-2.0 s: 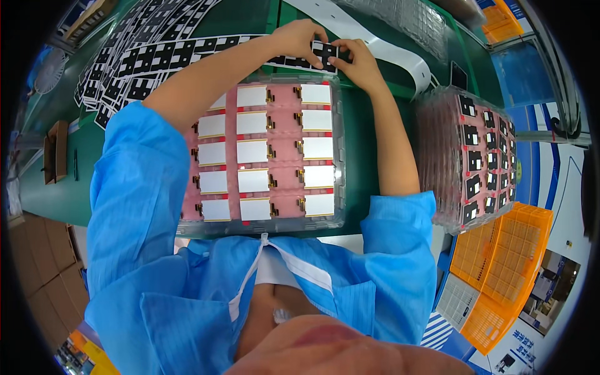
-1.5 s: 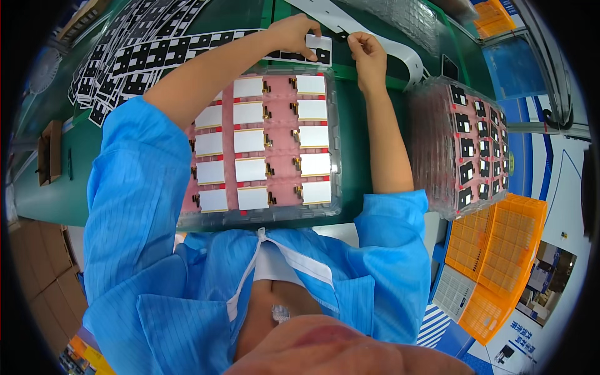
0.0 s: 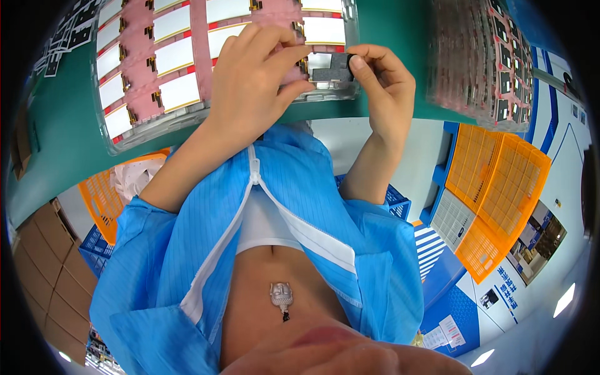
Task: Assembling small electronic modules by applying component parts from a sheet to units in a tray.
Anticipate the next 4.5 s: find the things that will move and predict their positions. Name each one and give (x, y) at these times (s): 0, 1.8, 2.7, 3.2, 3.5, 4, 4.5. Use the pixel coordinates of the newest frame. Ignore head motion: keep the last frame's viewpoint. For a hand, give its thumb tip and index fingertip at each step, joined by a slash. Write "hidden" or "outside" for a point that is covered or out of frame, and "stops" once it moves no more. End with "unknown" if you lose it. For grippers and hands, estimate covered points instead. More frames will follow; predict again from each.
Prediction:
left hand: (303, 87)/(306, 52) (300, 84)/(301, 54) (302, 82)/(303, 52) (301, 83)/(305, 52) (301, 81)/(305, 51) (246, 37)/(248, 10) outside
right hand: (351, 58)/(350, 49) (341, 61)/(343, 55) (340, 66)/(362, 44) (336, 67)/(348, 54) (344, 64)/(349, 55) outside outside

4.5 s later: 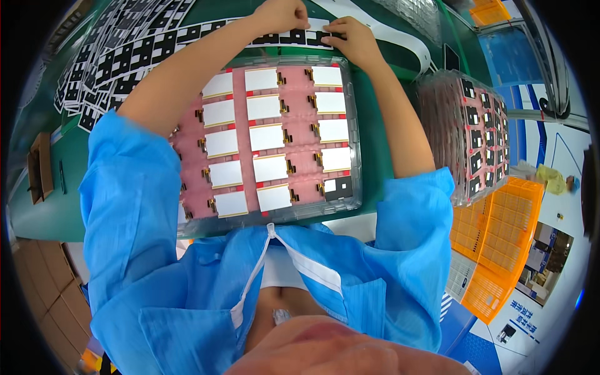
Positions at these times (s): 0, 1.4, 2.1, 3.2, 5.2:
black die-cut adhesive film: (318, 38) (368, 154) (340, 159) stops
left hand: (302, 27)/(297, 23) (311, 102)/(314, 93) (309, 166)/(314, 143) (311, 169)/(313, 146) unknown
right hand: (319, 39)/(322, 28) (379, 143)/(383, 137) (348, 144)/(351, 140) (347, 145)/(350, 141) (345, 145)/(349, 147)

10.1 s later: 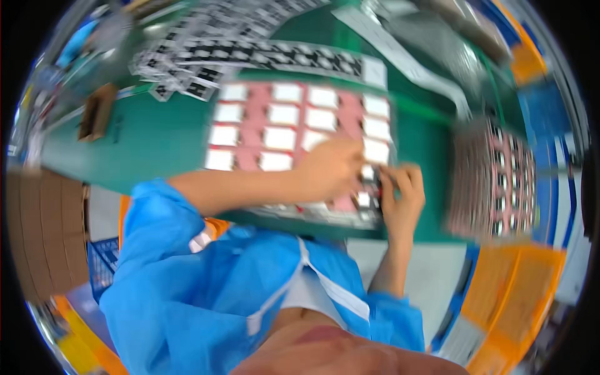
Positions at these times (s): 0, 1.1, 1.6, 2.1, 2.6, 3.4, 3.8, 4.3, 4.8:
black die-cut adhesive film: (350, 60) (350, 60) (354, 59) (391, 76) (387, 152) (379, 152) stops
left hand: (355, 186)/(361, 166) (342, 64)/(344, 54) (357, 77)/(355, 57) (352, 69)/(351, 56) (354, 154)/(363, 135) (357, 156)/(360, 136) stops
right hand: (384, 173)/(385, 167) (367, 66)/(365, 58) (364, 69)/(367, 64) (406, 79)/(407, 76) (400, 145)/(404, 139) (392, 145)/(393, 145) stops

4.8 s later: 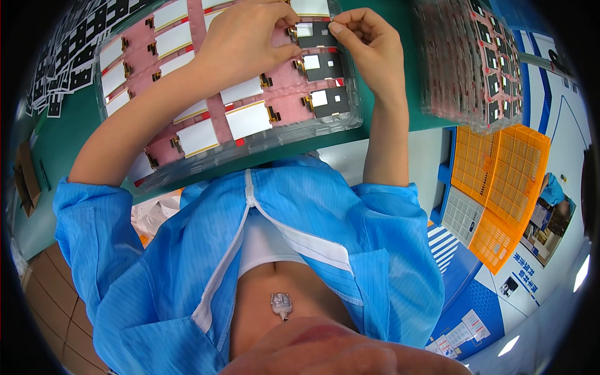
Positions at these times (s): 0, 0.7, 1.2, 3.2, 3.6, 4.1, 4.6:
black die-cut adhesive film: hidden hidden hidden outside outside (334, 1) (315, 8)
left hand: (291, 50)/(285, 26) (292, 49)/(285, 25) (291, 50)/(287, 25) outside outside outside (287, 22)/outside
right hand: (333, 27)/(336, 23) (327, 31)/(336, 22) (326, 33)/(330, 17) outside outside outside (330, 3)/outside

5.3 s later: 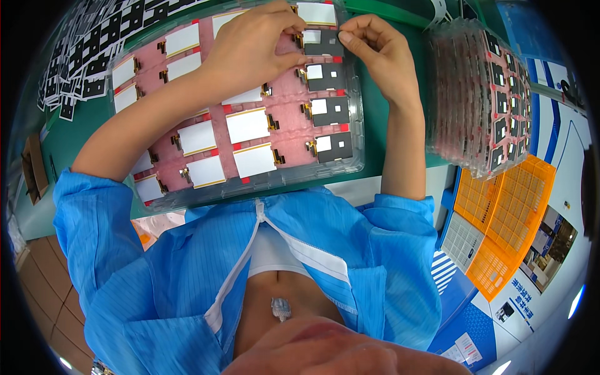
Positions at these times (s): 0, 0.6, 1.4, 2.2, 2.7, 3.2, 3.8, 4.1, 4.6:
black die-cut adhesive film: hidden hidden hidden outside outside outside (325, 14) (321, 13) (319, 13)
left hand: (297, 57)/(301, 29) (295, 58)/(294, 34) (295, 55)/(295, 30) (263, 12)/outside outside outside (296, 29)/(297, 4) (293, 29)/(292, 6) (291, 30)/(287, 9)
right hand: (340, 37)/(341, 32) (336, 37)/(339, 31) (337, 36)/(349, 26) outside outside outside (340, 9)/(343, 8) (335, 8)/(339, 8) (336, 9)/(337, 7)

